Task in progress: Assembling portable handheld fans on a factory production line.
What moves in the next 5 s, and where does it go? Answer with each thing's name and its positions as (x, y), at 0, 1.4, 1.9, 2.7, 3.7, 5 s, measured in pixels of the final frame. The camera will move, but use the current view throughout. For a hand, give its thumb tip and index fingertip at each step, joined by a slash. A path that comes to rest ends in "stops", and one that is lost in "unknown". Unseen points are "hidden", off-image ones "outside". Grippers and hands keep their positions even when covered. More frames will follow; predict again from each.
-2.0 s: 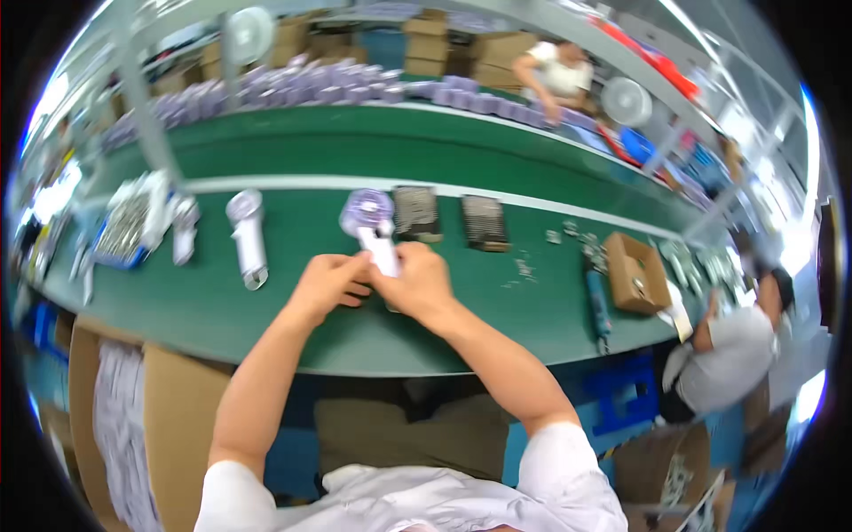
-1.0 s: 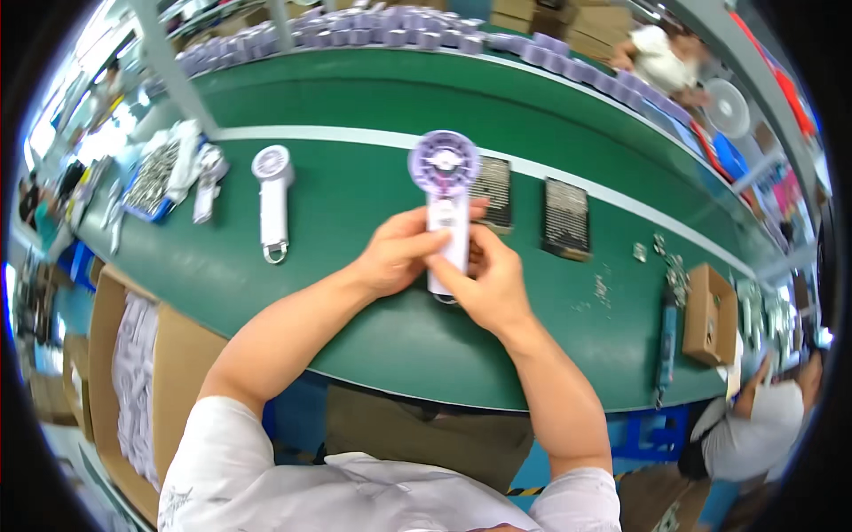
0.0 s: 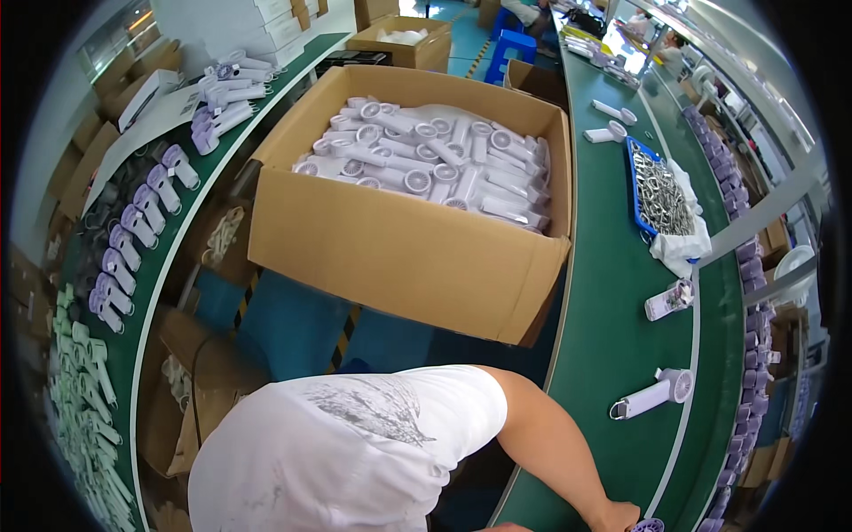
white and lilac handheld fan: (647, 527) outside outside outside stops
left hand: outside (643, 515)/(632, 506) (621, 526)/(672, 511) (614, 530)/(657, 526) stops
right hand: outside outside/(604, 530) stops

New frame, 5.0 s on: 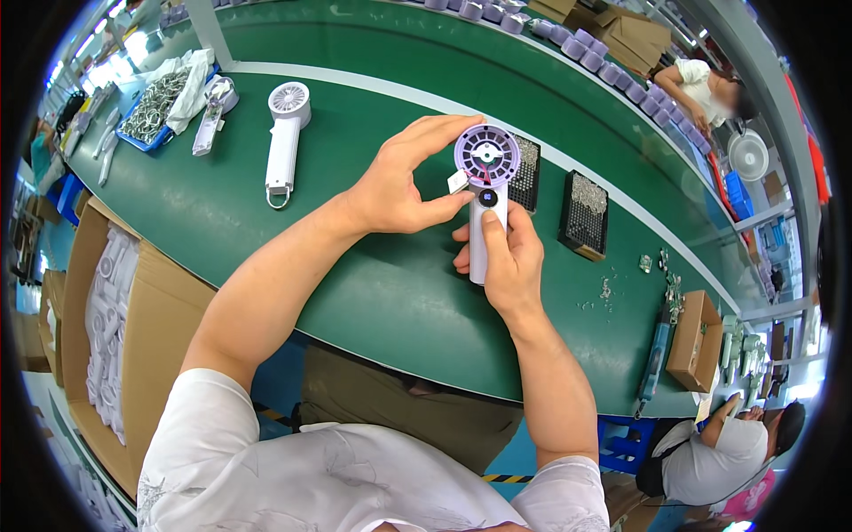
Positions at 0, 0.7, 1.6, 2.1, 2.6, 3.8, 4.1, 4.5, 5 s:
white and lilac handheld fan: (489, 202) (486, 204) (487, 158) (434, 150) (404, 132) (443, 139) (437, 146) (451, 151) (454, 151)
metal D-ring: hidden hidden hidden (450, 242) (431, 211) (462, 227) (451, 230) stops
left hand: (462, 194)/(482, 122) (460, 195)/(478, 123) (449, 181)/(461, 176) (425, 150)/(453, 160) (395, 136)/(434, 125) (426, 138)/(458, 138) (434, 136)/(463, 147) (437, 128)/(476, 157) (438, 131)/(476, 160)
right hand: (489, 212)/(478, 206) (487, 212)/(477, 208) (479, 209)/(520, 169) (446, 221)/(496, 170) (429, 224)/(454, 190) (500, 210)/(508, 197) (506, 204)/(512, 197) (526, 206)/(532, 203) (534, 207)/(542, 205)

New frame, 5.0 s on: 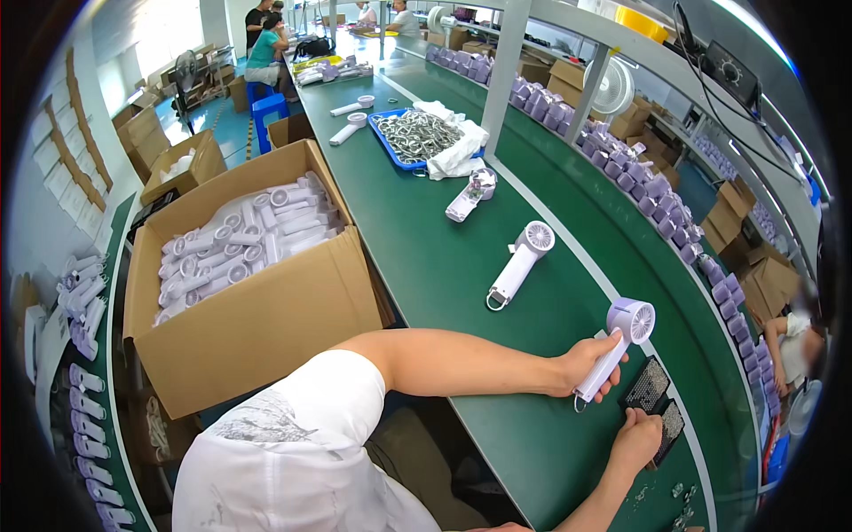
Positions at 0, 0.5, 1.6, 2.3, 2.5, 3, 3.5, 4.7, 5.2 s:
white and lilac handheld fan: (615, 347) (599, 330) (601, 323) (598, 327) (598, 328) (597, 330) (597, 343) (603, 336) (604, 339)
metal D-ring: (580, 403) (566, 390) (570, 386) (567, 389) (566, 391) (561, 393) (565, 408) (574, 403) (575, 407)
left hand: (616, 328)/(623, 361) (597, 308)/(614, 345) (598, 305)/(616, 334) (598, 307)/(607, 338) (597, 308)/(609, 342) (595, 311)/(604, 346) (588, 313)/(604, 359) (592, 303)/(610, 355) (592, 311)/(610, 360)
right hand: (633, 412)/(638, 413) (601, 391)/(595, 401) (559, 386)/(552, 394) (557, 387)/(545, 401) (555, 389)/(543, 404) (553, 392)/(542, 406) (554, 401)/(548, 412) (562, 395)/(554, 402) (565, 400)/(560, 409)

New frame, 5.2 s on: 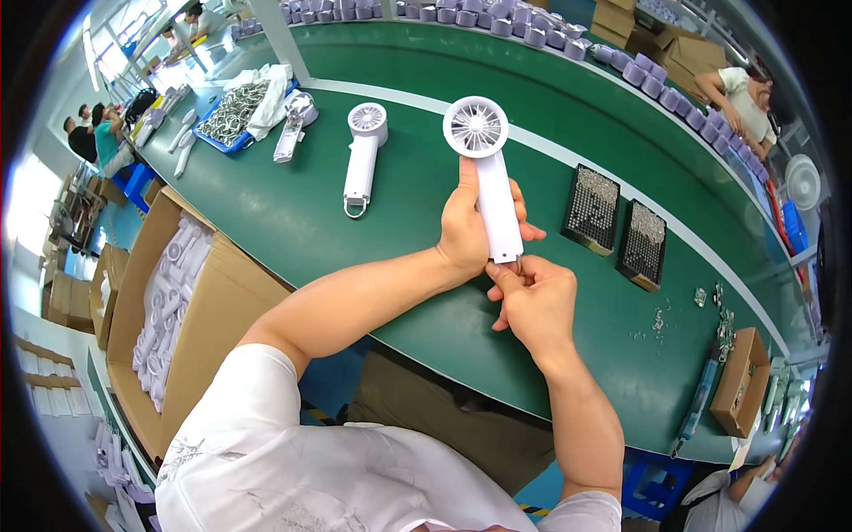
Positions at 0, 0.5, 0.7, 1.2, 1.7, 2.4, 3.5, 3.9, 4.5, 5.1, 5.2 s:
white and lilac handheld fan: (490, 177) (499, 166) (490, 167) (503, 160) (489, 156) (484, 158) (501, 155) (526, 163) (527, 171) (509, 154) (510, 161)
metal D-ring: (510, 266) (509, 259) (501, 257) (542, 238) (532, 231) (534, 233) (542, 230) (548, 253) (559, 252) (552, 265) (545, 273)
left hand: (453, 156)/(515, 195) (472, 151)/(524, 181) (472, 150)/(520, 180) (520, 169)/(536, 170) (494, 166)/(515, 171) (474, 158)/(500, 169) (518, 174)/(536, 167) (542, 189)/(555, 179) (543, 192)/(554, 185) (520, 164)/(540, 166) (523, 171)/(541, 172)
right hand: (492, 265)/(494, 277) (503, 259)/(514, 263) (501, 257)/(523, 248) (531, 240)/(551, 235) (516, 241)/(528, 247) (512, 240)/(527, 252) (546, 235)/(546, 238) (572, 241)/(562, 252) (573, 238)/(573, 244) (546, 273)/(550, 278) (544, 283)/(556, 287)

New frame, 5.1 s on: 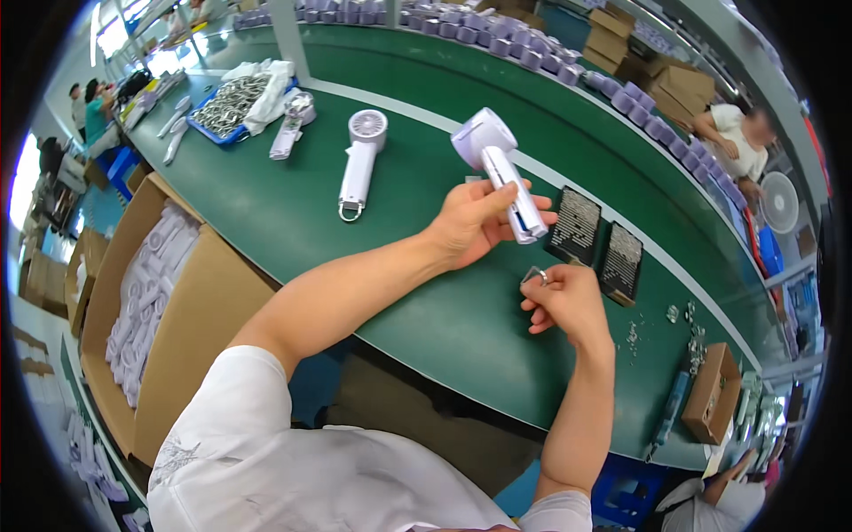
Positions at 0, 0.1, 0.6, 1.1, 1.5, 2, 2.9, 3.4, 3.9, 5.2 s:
white and lilac handheld fan: (501, 173) (501, 179) (509, 201) (538, 208) (542, 214) (526, 219) (530, 236) (532, 239) (557, 248) (548, 279)
metal D-ring: (535, 278) (527, 285) (520, 292) stops
left hand: (511, 183)/(528, 185) (513, 190)/(528, 191) (530, 230)/(538, 226) (548, 235)/(553, 238) (551, 249)/(555, 245) (532, 249)/(544, 237) (532, 273)/(549, 253) (532, 278)/(549, 253) (544, 294)/(557, 273) (530, 323)/(550, 299)
right hand: (526, 286)/(529, 290) (524, 295)/(534, 300) (534, 259)/(548, 232) (554, 255)/(556, 235) (544, 266)/(556, 247) (520, 272)/(541, 269) (516, 290)/(536, 268) (526, 287)/(539, 264) (547, 262)/(551, 258) (562, 256)/(583, 221)

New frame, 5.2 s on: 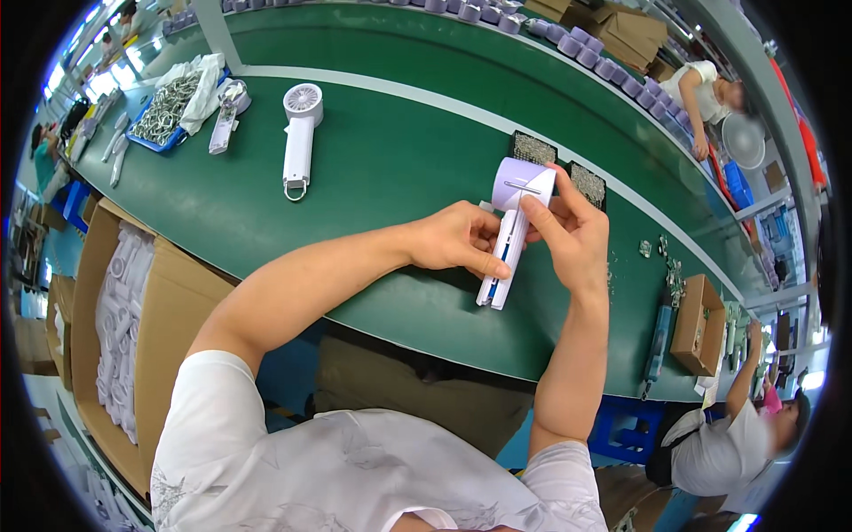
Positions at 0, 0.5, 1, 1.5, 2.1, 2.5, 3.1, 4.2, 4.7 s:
white and lilac handheld fan: (514, 227) (444, 135) (447, 156) (458, 151) (397, 276) (436, 368) (448, 382) (400, 375) (405, 372)
left hand: (503, 275)/(519, 247) (408, 160)/(471, 135) (386, 200)/(466, 166) (416, 184)/(469, 148) (418, 312)/(424, 281) (443, 417)/(464, 375) (446, 429)/(472, 398) (361, 405)/(425, 396) (385, 413)/(430, 385)
right hand: (526, 201)/(543, 164) (492, 217)/(478, 208) (459, 242)/(440, 233) (475, 230)/(476, 210) (441, 346)/(441, 300) (452, 438)/(468, 404) (450, 447)/(475, 417) (424, 449)/(417, 442) (427, 454)/(453, 430)

